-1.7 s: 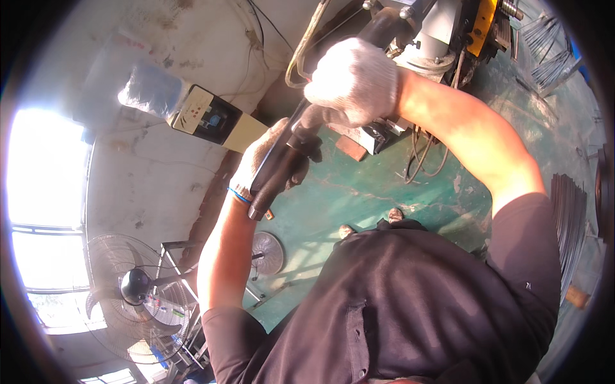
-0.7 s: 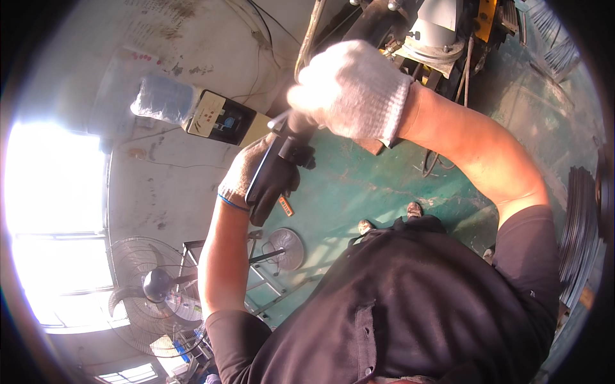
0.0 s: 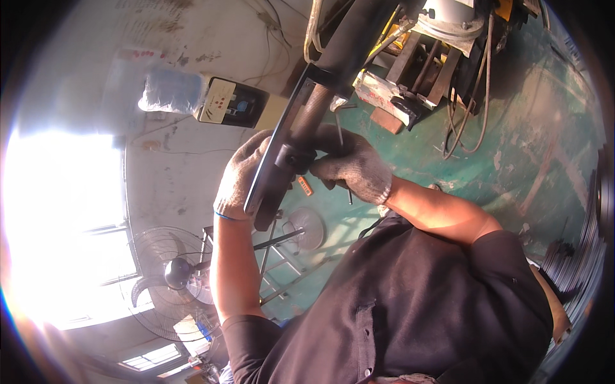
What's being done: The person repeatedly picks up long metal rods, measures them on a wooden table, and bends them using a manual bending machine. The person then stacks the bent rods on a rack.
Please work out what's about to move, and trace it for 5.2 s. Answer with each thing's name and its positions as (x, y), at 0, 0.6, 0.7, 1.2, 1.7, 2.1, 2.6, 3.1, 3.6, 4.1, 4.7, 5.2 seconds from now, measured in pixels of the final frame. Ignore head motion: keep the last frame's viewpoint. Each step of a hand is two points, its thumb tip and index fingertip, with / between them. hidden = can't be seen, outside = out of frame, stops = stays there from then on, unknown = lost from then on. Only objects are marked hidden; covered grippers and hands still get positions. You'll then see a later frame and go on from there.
L-shaped metal hex key: (343, 149) (339, 148) (338, 148) (332, 143) (328, 143) (327, 147) (327, 149) (326, 145) (325, 144) (328, 151) (350, 186) (308, 186)
left hand: (269, 140)/(284, 132) (274, 140)/(288, 132) (274, 140)/(288, 132) (295, 151)/(297, 134) (291, 150)/(295, 143) (295, 151)/(296, 141) (313, 150)/(309, 137) (305, 151)/(298, 136) (296, 157)/(287, 141) (301, 151)/(291, 134) (341, 204)/(348, 188) (292, 195)/(295, 192)
right hand: (318, 166)/(300, 141) (303, 165)/(299, 151) (301, 166)/(300, 150) (289, 164)/(302, 144) (293, 170)/(304, 144) (288, 169)/(298, 156) (288, 169)/(301, 152) (281, 171)/(307, 154) (284, 168)/(302, 150) (294, 163)/(294, 143) (373, 149)/(352, 155) (335, 165)/(333, 161)

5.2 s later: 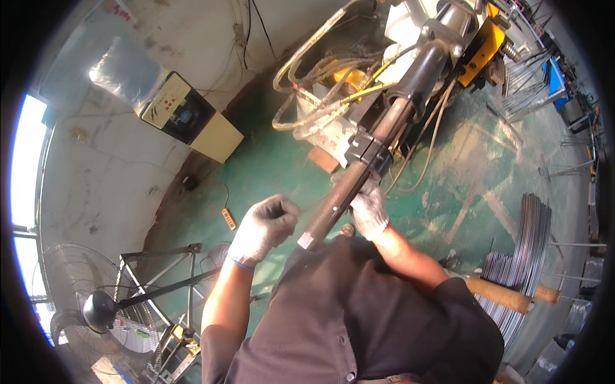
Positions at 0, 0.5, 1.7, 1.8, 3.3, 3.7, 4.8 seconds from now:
L-shaped metal hex key: (312, 206) (274, 161) (301, 173) (299, 175) (325, 121) (350, 95) (271, 163)
left hand: (294, 215)/(295, 212) (311, 167)/(311, 163) (346, 155)/(348, 150) (346, 153)/(349, 148) (340, 98)/(348, 105) (396, 46)/(403, 52) (289, 195)/(272, 185)
right hand: (345, 186)/(340, 182) (325, 173)/(320, 171) (412, 144)/(377, 132) (412, 144)/(377, 132) (410, 138)/(378, 136) (402, 139)/(373, 133) (408, 133)/(383, 129)

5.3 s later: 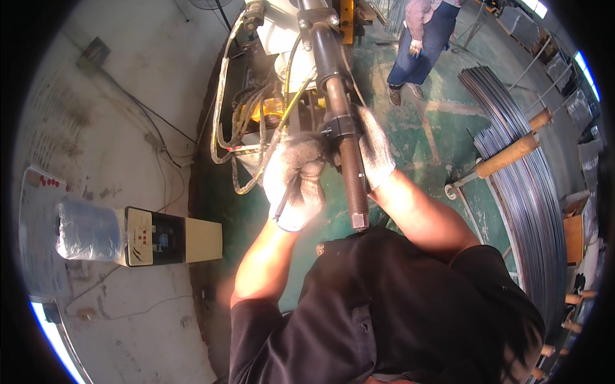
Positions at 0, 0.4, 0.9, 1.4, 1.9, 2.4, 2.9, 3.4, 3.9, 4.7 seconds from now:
L-shaped metal hex key: (293, 180) (294, 170) (252, 99) (286, 90) (298, 89) (300, 85) (300, 88) (299, 88) (285, 87) (276, 100)
left hand: (321, 154)/(318, 150) (320, 148)/(318, 145) (228, 81)/(267, 81) (283, 65)/(305, 75) (314, 88)/(314, 84) (302, 59)/(314, 71) (299, 61)/(315, 72) (297, 59)/(315, 70) (290, 69)/(311, 80) (263, 39)/(278, 46)
right hand: (344, 112)/(331, 113) (353, 105)/(325, 118) (358, 106)/(330, 117) (357, 106)/(333, 117) (361, 105)/(328, 115) (362, 109)/(335, 115) (365, 108)/(334, 118) (370, 108)/(338, 118) (352, 114)/(338, 117) (352, 103)/(331, 113)

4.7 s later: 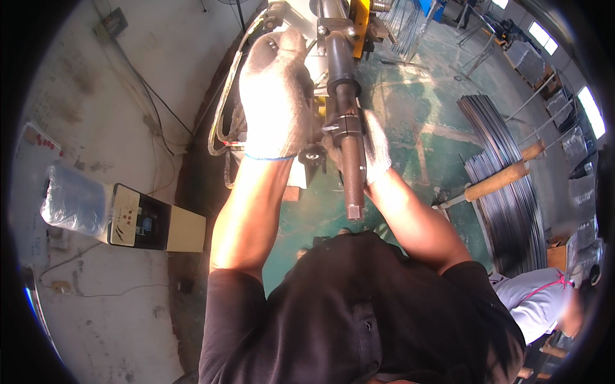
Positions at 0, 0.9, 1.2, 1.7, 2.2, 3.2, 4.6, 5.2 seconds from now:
L-shaped metal hex key: (293, 88) (303, 147) (258, 132) (284, 96) (310, 90) (305, 84) (321, 93) (319, 92)
left hand: (293, 31)/(304, 41) (319, 156)/(318, 143) (284, 121)/(287, 120) (296, 95)/(306, 98) (321, 80)/(322, 89) (318, 83)/(319, 96) (329, 84)/(335, 96) (314, 51)/(323, 52)
right hand: (357, 107)/(336, 114) (360, 108)/(336, 116) (358, 110)/(336, 117) (364, 111)/(338, 117) (367, 115)/(341, 118) (368, 113)/(342, 117) (366, 113)/(344, 123) (365, 110)/(337, 121)

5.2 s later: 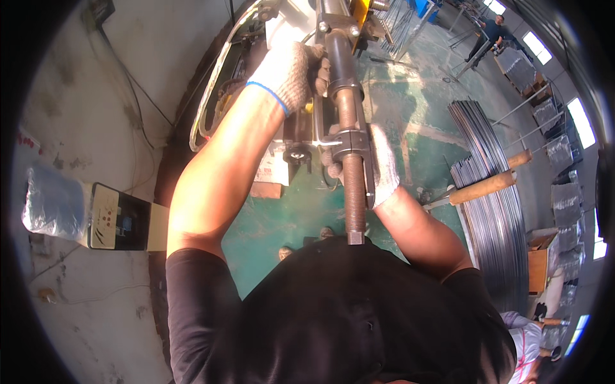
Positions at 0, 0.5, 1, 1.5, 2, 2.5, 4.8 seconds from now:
L-shaped metal hex key: (316, 96) (297, 91) (292, 89) (296, 98) (363, 17) (462, 87) hidden
left hand: (315, 50)/(325, 53) (298, 55)/(296, 52) (297, 34)/(291, 32) (298, 26)/(311, 33) outside (476, 50)/(472, 56) (428, 107)/(426, 110)
right hand: (365, 120)/(336, 130) (346, 111)/(328, 115) (344, 105)/(331, 115) (351, 109)/(337, 123) (332, 110)/(318, 134) (458, 101)/(449, 94) outside

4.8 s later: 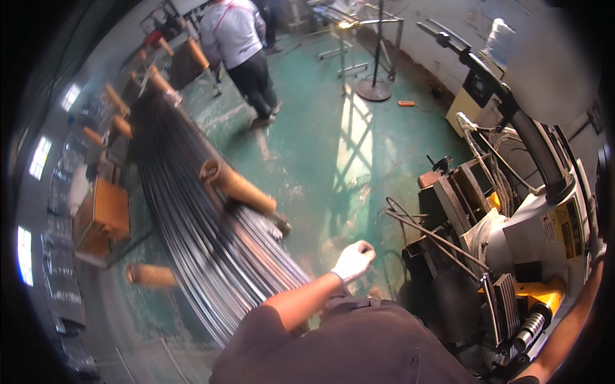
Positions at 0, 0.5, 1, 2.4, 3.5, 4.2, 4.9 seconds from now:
small bunch of long metal rods: hidden hidden hidden (207, 274) (251, 302) outside outside
left hand: (373, 253)/(371, 253) (322, 307)/(322, 305) (259, 328)/(260, 327) (244, 334)/(247, 332) (233, 261)/(237, 266) (253, 315)/(264, 314) (460, 298)/(462, 289)
right hand: (592, 197)/(593, 200) (405, 255)/(407, 243) (266, 324)/(272, 301) (259, 322)/(262, 322) outside outside outside

